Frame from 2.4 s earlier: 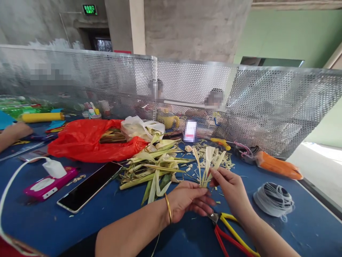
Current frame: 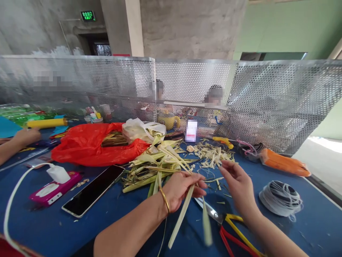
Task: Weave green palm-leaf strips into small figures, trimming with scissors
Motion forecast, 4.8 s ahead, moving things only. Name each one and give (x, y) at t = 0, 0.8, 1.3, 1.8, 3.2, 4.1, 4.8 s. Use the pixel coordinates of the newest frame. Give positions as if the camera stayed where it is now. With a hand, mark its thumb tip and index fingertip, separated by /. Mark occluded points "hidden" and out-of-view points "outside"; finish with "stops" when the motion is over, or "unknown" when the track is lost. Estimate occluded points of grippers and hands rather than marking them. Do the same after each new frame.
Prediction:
pale green split palm-leaf weaving: (197, 185) (202, 194) (203, 186) (188, 173) (193, 175) (206, 187) (204, 180)
left hand: (202, 175)/(205, 180) (209, 190)/(214, 196) (207, 187)/(212, 193) (190, 166)/(196, 170) (195, 168)/(199, 172) (212, 186)/(211, 194) (205, 179)/(203, 179)
right hand: (218, 167)/(219, 164) (208, 171)/(218, 190) (212, 178)/(212, 185) (195, 200)/(193, 196) (205, 187)/(197, 184) (208, 177)/(215, 192) (209, 179)/(208, 176)

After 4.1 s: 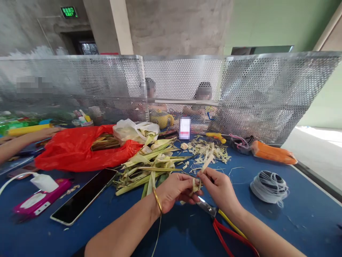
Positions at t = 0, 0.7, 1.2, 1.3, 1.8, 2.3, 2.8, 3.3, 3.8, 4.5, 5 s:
pale green split palm-leaf weaving: (198, 182) (196, 175) (196, 178) (197, 178) (195, 176) (195, 178) (193, 181) (208, 202) (205, 197) (200, 189) (200, 185)
left hand: (203, 180)/(203, 188) (196, 174)/(196, 174) (202, 180)/(200, 180) (201, 181)/(199, 181) (200, 181)/(199, 181) (201, 183)/(199, 184) (200, 193)/(202, 199) (213, 214)/(213, 216) (215, 205)/(211, 209) (209, 189)/(206, 198) (204, 183)/(200, 191)
right hand: (200, 173)/(207, 186) (201, 174)/(200, 171) (204, 170)/(204, 177) (210, 165)/(205, 173) (201, 175)/(205, 182) (202, 179)/(204, 187) (194, 179)/(196, 185) (206, 163)/(210, 173) (205, 162)/(210, 169) (200, 170)/(207, 180) (210, 162)/(211, 170)

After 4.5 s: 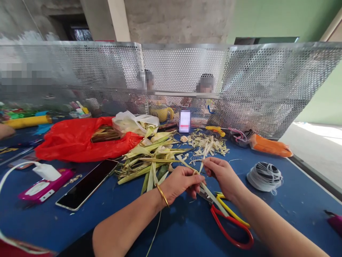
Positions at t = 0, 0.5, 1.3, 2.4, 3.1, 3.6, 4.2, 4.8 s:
pale green split palm-leaf weaving: (200, 178) (200, 175) (188, 164) (189, 165) (197, 170) (200, 181) (203, 183) (191, 162)
left hand: (208, 178)/(205, 186) (203, 173)/(199, 180) (192, 162)/(195, 163) (192, 158)/(192, 165) (201, 166)/(205, 177) (206, 175)/(208, 186) (211, 186)/(214, 197) (196, 165)/(199, 162)
right hand: (200, 160)/(206, 170) (210, 153)/(210, 161) (187, 176)/(189, 185) (199, 173)/(201, 181) (199, 162)/(200, 171) (202, 157)/(210, 172) (198, 162)/(201, 170) (197, 178)/(189, 175)

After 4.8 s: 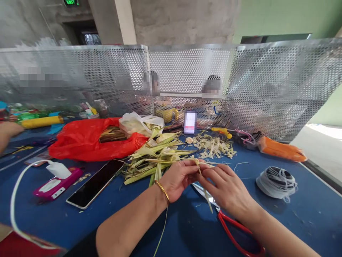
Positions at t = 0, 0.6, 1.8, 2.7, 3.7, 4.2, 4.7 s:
pale green split palm-leaf weaving: (198, 165) (197, 164) (205, 179) (210, 186) (200, 167) (197, 165) (200, 171)
left hand: (203, 168)/(206, 165) (200, 165)/(202, 162) (214, 181)/(217, 189) (220, 195)/(226, 207) (205, 169)/(209, 168) (202, 166)/(205, 162) (203, 165)/(202, 170)
right hand: (204, 182)/(196, 178) (210, 175)/(203, 164) (206, 170)/(209, 179) (205, 173)/(209, 180) (196, 179)/(200, 190) (208, 172)/(208, 174) (206, 175)/(207, 183)

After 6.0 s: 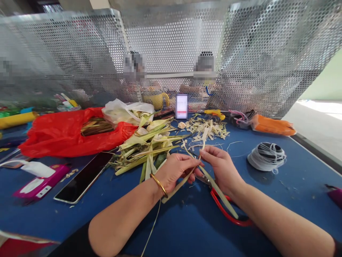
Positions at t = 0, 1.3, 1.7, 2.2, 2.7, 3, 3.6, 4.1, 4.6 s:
pale green split palm-leaf weaving: (198, 163) (191, 158) (191, 158) (187, 151) (186, 153) (191, 155) (189, 157) (182, 152) (196, 157)
left hand: (203, 162)/(205, 167) (197, 158)/(197, 153) (195, 156)/(196, 151) (193, 148)/(193, 149) (190, 146)/(190, 150) (195, 149)/(196, 156) (191, 150)/(197, 155) (185, 141)/(190, 145) (198, 148)/(203, 157)
right hand: (199, 149)/(203, 158) (193, 177)/(194, 179) (192, 177)/(194, 181) (195, 175)/(184, 167) (196, 159)/(202, 169) (203, 150)/(199, 150) (199, 164)/(197, 165) (192, 175)/(179, 170) (205, 152)/(204, 155)

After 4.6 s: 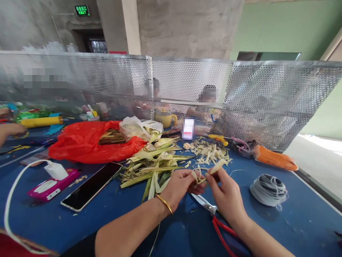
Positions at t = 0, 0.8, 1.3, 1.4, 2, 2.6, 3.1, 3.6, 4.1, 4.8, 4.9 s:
pale green split palm-leaf weaving: (200, 178) (196, 174) (197, 178) (203, 176) (203, 178) (201, 177) (199, 175) (200, 176) (202, 185) (210, 199) (209, 196)
left hand: (202, 170)/(206, 179) (200, 173)/(196, 173) (200, 176)/(199, 175) (203, 181)/(203, 181) (206, 183)/(206, 188) (201, 176)/(195, 177) (200, 174)/(196, 176) (201, 178)/(198, 177) (205, 188)/(207, 192) (213, 201)/(209, 209) (213, 199)/(208, 204)
right hand: (208, 175)/(208, 178) (201, 174)/(202, 180) (203, 180)/(196, 177) (207, 174)/(202, 175) (204, 175)/(210, 185) (215, 177)/(210, 178) (206, 177)/(213, 191) (205, 179)/(211, 191) (204, 179)/(203, 185) (209, 167)/(209, 174) (210, 168)/(209, 175)

